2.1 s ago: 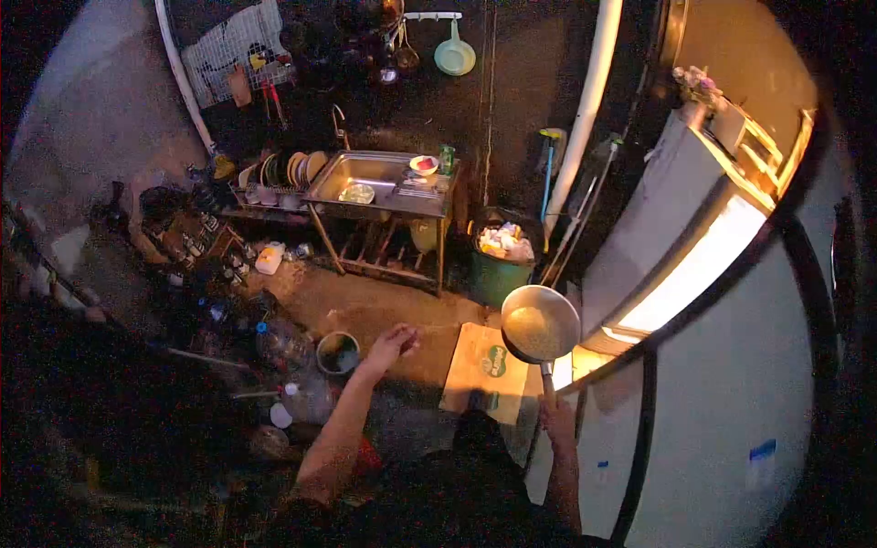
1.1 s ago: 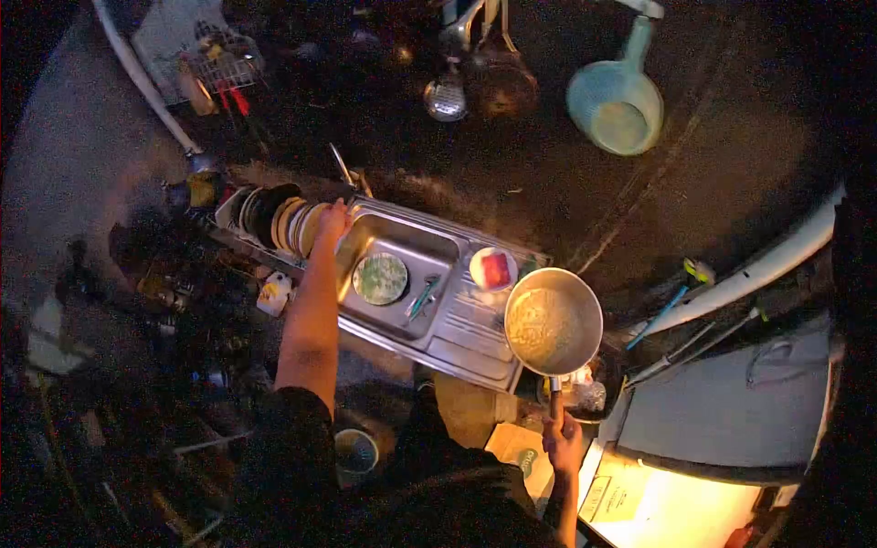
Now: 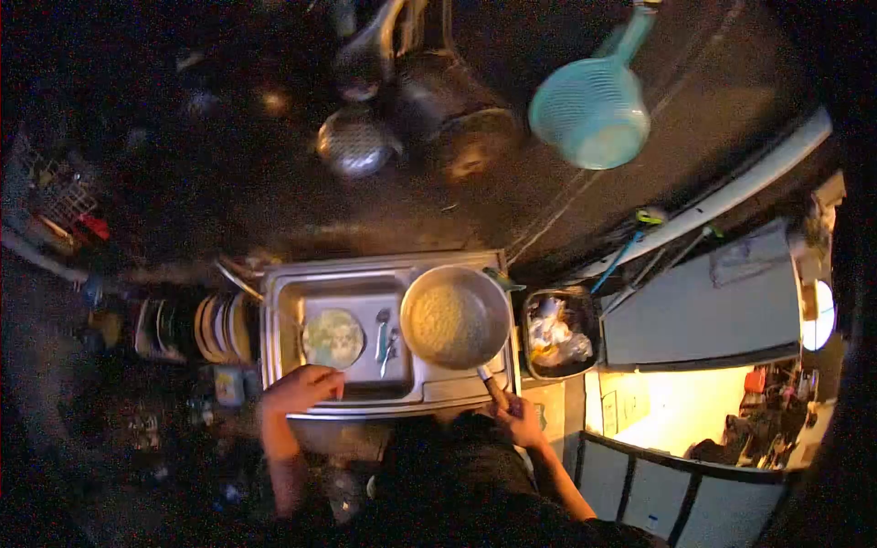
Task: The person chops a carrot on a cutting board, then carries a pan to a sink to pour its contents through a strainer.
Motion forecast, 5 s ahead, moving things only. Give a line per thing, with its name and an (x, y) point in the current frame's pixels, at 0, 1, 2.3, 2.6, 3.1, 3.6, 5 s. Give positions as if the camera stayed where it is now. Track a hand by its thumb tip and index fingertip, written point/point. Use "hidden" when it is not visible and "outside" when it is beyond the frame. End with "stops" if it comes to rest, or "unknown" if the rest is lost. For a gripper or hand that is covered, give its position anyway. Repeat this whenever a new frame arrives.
metal saucepan with wooden handle: (456, 318) (592, 364) (548, 352) (486, 363) (417, 357) (404, 351) (380, 321)
teal plastic strainer: (591, 111) (561, 105) (345, 368) (296, 315) (330, 317) (338, 311) (344, 314)
left hand: (339, 378)/(336, 394) (631, 21)/outside (350, 442)/(350, 430) (321, 354)/(327, 352) (311, 342)/(317, 354) (323, 354)/(323, 349) (315, 347)/(320, 365)
right hand: (495, 408)/(494, 405) (594, 432)/(593, 435) (577, 418)/(579, 418) (510, 437)/(513, 442) (431, 441)/(433, 445) (409, 433)/(415, 444) (403, 402)/(418, 412)

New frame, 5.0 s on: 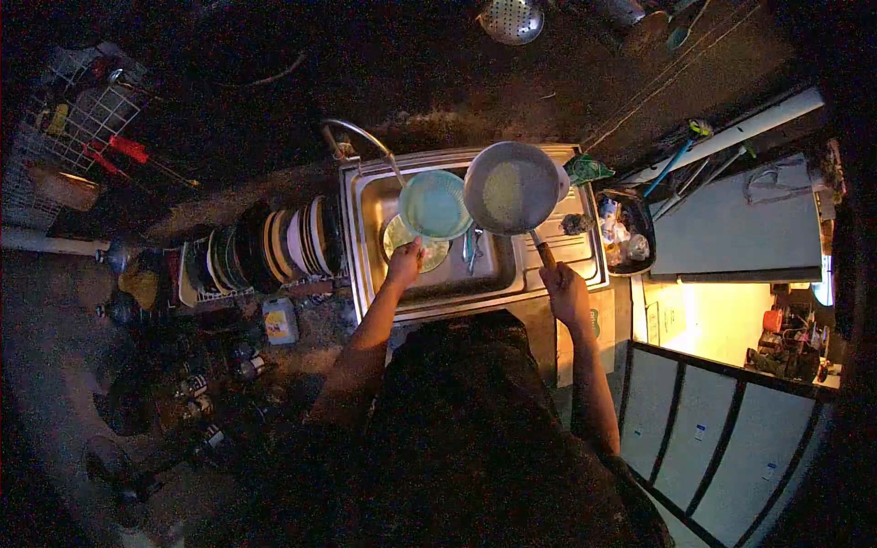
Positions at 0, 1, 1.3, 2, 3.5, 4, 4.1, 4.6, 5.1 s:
metal saucepan with wooden handle: (511, 189) (501, 186) (498, 186) (485, 184) stops
teal plastic strainer: (436, 205) (425, 203) (426, 205) (417, 211) (425, 210) (427, 211) stops
left hand: (419, 235)/(423, 256) (411, 236)/(416, 258) (416, 241)/(418, 255) (409, 246)/(411, 259) (401, 239)/(411, 260) (414, 247)/(416, 261) stops
right hand: (542, 269)/(553, 280) (538, 265)/(549, 268) (541, 265)/(550, 272) (531, 263)/(541, 263) (533, 258)/(540, 249) (540, 258)/(538, 236) (542, 257)/(540, 232) (543, 254)/(541, 230) (533, 254)/(546, 249)

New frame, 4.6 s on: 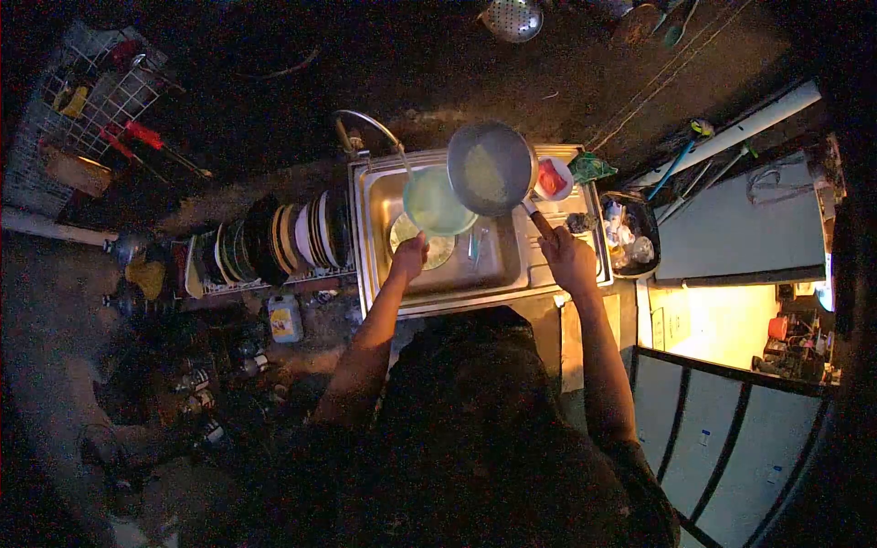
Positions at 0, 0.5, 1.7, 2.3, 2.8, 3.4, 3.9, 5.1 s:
metal saucepan with wooden handle: (492, 169) (487, 167) (473, 177) (471, 181) (452, 171) (430, 178) (437, 176) (475, 175)
teal plastic strainer: (438, 201) (439, 203) (437, 203) (445, 208) (419, 226) (399, 232) (399, 234) (443, 210)
left hand: (423, 231)/(425, 250) (419, 234)/(425, 252) (424, 232)/(432, 253) (433, 229)/(440, 251) (409, 257)/(411, 275) (392, 262)/(402, 282) (392, 265)/(400, 283) (430, 235)/(438, 256)
right hand: (546, 240)/(544, 217) (536, 238)/(549, 234) (534, 241)/(546, 240) (535, 244)/(545, 244) (493, 238)/(500, 237) (469, 237)/(474, 238) (475, 243)/(474, 246) (538, 245)/(548, 241)

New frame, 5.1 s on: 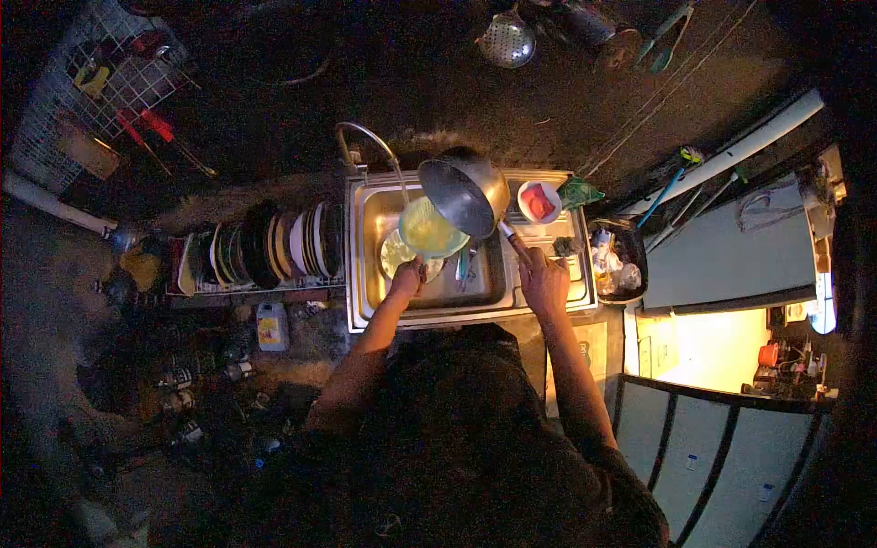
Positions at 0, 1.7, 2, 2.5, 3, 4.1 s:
metal saucepan with wooden handle: (465, 193) (526, 214) (540, 217) (573, 226) (584, 231) (541, 225)
teal plastic strainer: (433, 227) (450, 234) (444, 241) (450, 250) (459, 256) (432, 249)
left hand: (419, 251)/(426, 271) (432, 267)/(430, 276) (430, 281)/(425, 278) (451, 297)/(444, 285) (460, 303)/(453, 289) (419, 283)/(415, 297)
right hand: (521, 262)/(531, 259) (538, 293)/(546, 298) (555, 293)/(559, 299) (600, 295)/(602, 301) (611, 299)/(614, 306) (558, 303)/(564, 319)

